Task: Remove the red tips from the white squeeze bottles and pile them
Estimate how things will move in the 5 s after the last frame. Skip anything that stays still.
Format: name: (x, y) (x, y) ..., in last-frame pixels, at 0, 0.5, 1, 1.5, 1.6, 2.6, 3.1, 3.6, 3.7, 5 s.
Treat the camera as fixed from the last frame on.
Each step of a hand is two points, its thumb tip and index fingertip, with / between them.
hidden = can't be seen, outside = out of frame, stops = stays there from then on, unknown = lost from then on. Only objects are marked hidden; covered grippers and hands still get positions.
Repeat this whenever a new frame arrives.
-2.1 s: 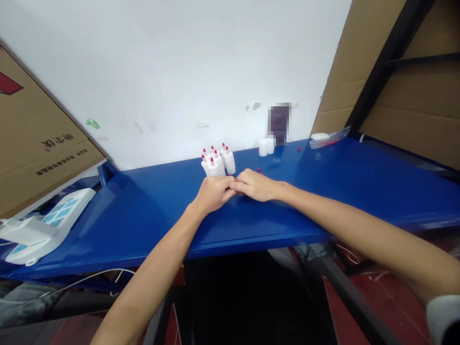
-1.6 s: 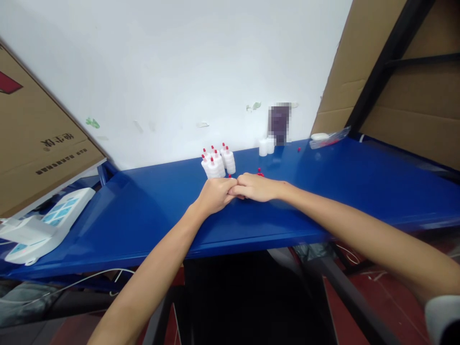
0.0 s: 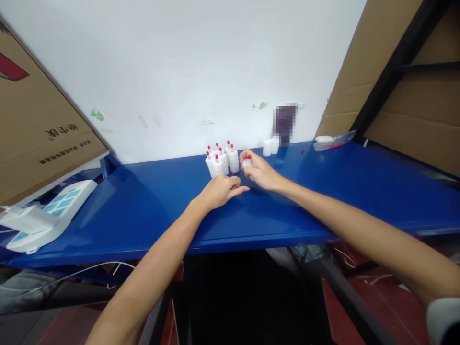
white squeeze bottle: (247, 166) (238, 159) hidden hidden hidden (253, 190) (253, 194) (255, 174) (253, 171) hidden
left hand: (249, 190)/(234, 195) (233, 167)/(224, 183) (228, 163)/(220, 180) (242, 178)/(232, 188) (244, 181)/(233, 188) (251, 188)/(239, 189) (253, 192)/(239, 191) (248, 188)/(232, 190) (249, 190)/(232, 192) (251, 195)/(235, 199)
right hand: (245, 170)/(243, 165) (234, 165)/(237, 158) (233, 181)/(237, 173) (238, 183)/(226, 163) (236, 189)/(222, 165) (241, 187)/(223, 167) (239, 189)/(222, 169) (248, 168)/(239, 162) (247, 161)/(241, 165) (233, 168)/(234, 173)

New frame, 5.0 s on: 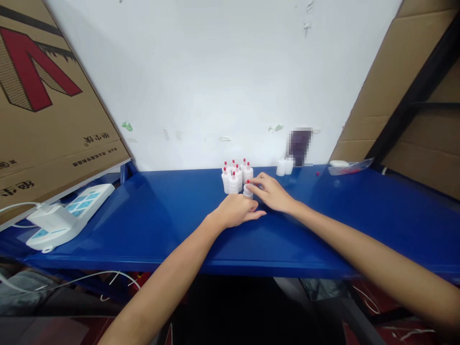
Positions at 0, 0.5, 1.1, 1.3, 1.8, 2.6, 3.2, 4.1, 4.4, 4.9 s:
white squeeze bottle: hidden hidden (278, 178) (277, 180) (266, 182) hidden hidden (252, 179) (249, 184) (265, 186)
small red tip: hidden hidden (251, 207) (250, 204) (250, 189) (247, 192) (248, 183) (249, 171) (245, 177) (249, 179)
left hand: (264, 215)/(247, 216) (267, 221)/(247, 217) (265, 218)/(257, 214) (264, 213)/(259, 211) (256, 192)/(254, 189) (253, 193)/(257, 192) (255, 190)/(255, 186) (238, 191)/(235, 200) (240, 192)/(236, 202) (243, 189)/(254, 189)
right hand: (247, 185)/(247, 190) (257, 186)/(249, 179) (265, 171)/(263, 168) (266, 177)/(264, 169) (256, 181)/(260, 188) (250, 192)/(256, 199) (261, 181)/(262, 189) (249, 183)/(249, 180) (246, 189)/(243, 182) (255, 186)/(253, 175)

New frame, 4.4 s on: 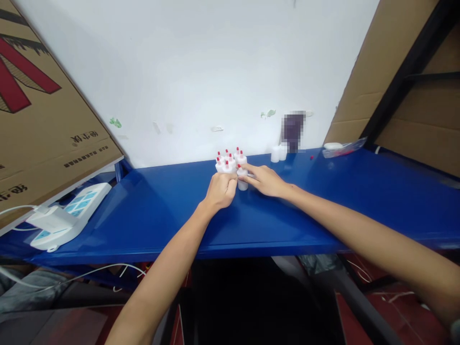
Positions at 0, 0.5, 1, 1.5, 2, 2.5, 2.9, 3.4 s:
white squeeze bottle: (243, 172) (259, 173) (255, 175) (251, 183) (254, 177) (257, 171) (259, 167) (257, 165)
white squeeze bottle: (243, 183) (243, 183) (243, 181) (241, 181) (238, 181) (244, 176) stops
small red tip: (239, 166) (242, 168) hidden hidden hidden hidden (255, 160) (247, 156)
left hand: (235, 180)/(231, 191) (236, 177)/(248, 177) (240, 172)/(248, 168) (252, 178)/(245, 180) (245, 179)/(246, 177) (246, 177)/(245, 173) (256, 193)/(249, 201) (257, 190)/(253, 200)
right hand: (240, 178)/(237, 171) (248, 174)/(246, 163) (252, 184)/(247, 172) (251, 192)/(241, 175) (242, 179)/(238, 175) (249, 168)/(248, 168) (254, 165)/(252, 162) (244, 161)/(241, 157)

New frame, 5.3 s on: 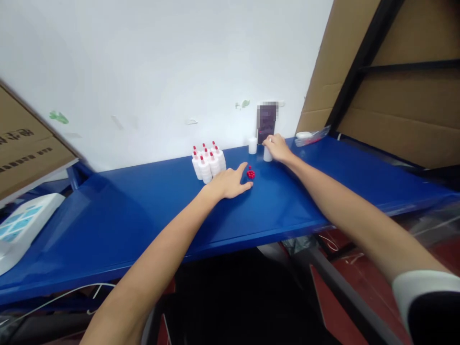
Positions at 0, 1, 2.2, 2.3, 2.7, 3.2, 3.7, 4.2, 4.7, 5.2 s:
left hand: (254, 183)/(247, 163) (250, 179)/(253, 172) (249, 179)/(253, 172) (249, 180)/(253, 172) (249, 180)/(254, 175) (250, 180)/(253, 179) (249, 180)/(252, 180) (252, 180)/(253, 179) (247, 179)/(252, 180) (244, 180)/(247, 181)
right hand: (264, 141)/(266, 145) (259, 146)/(257, 155) (258, 147)/(256, 155) stops

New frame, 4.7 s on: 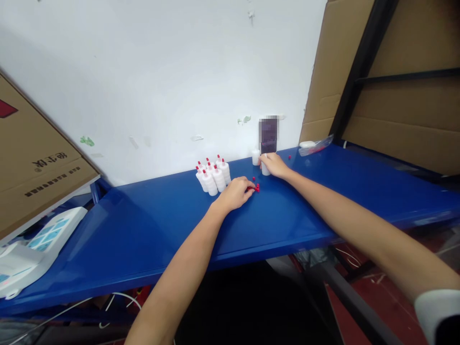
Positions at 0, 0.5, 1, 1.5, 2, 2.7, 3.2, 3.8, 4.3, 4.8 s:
white squeeze bottle: (265, 167) (265, 167) (265, 167) (287, 187) (262, 164) (258, 180) (252, 193) (252, 195) stops
small red tip: (253, 189) (251, 189) (246, 198) (246, 196) (242, 198) (239, 197) stops
left hand: (252, 189)/(257, 191) (248, 190)/(252, 191) (245, 198)/(249, 199) (242, 196)/(247, 196) (240, 196)/(236, 204) (242, 205)/(244, 195) (238, 200)/(240, 197) stops
right hand: (260, 159)/(259, 166) (259, 159)/(257, 166) (257, 164)/(259, 164) (280, 195)/(281, 192) (256, 168)/(256, 167) (252, 185)/(249, 184) (249, 196)/(244, 196) (251, 198)/(244, 194) (251, 200)/(246, 199) (248, 200)/(248, 200)

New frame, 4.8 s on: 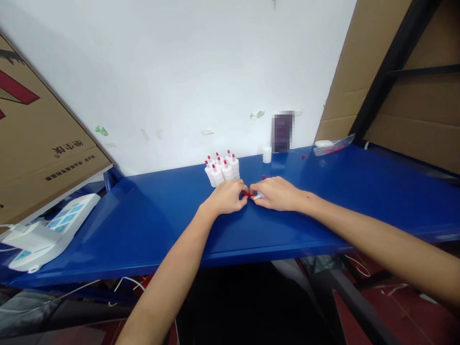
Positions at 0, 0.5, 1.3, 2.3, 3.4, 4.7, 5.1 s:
white squeeze bottle: (259, 196) (260, 194) (266, 181) (265, 183) (265, 184) (261, 179) (230, 181)
left hand: (245, 197)/(249, 197) (245, 196)/(250, 197) (259, 199)/(239, 200) (245, 196)/(238, 204) (242, 197)/(240, 200) (254, 193)/(249, 201) (225, 182)/(216, 195)
right hand: (257, 198)/(256, 198) (257, 197)/(255, 196) (260, 183)/(255, 184) (259, 186)/(256, 187) (258, 187)/(255, 188) (247, 180)/(250, 184) (223, 173)/(233, 186)

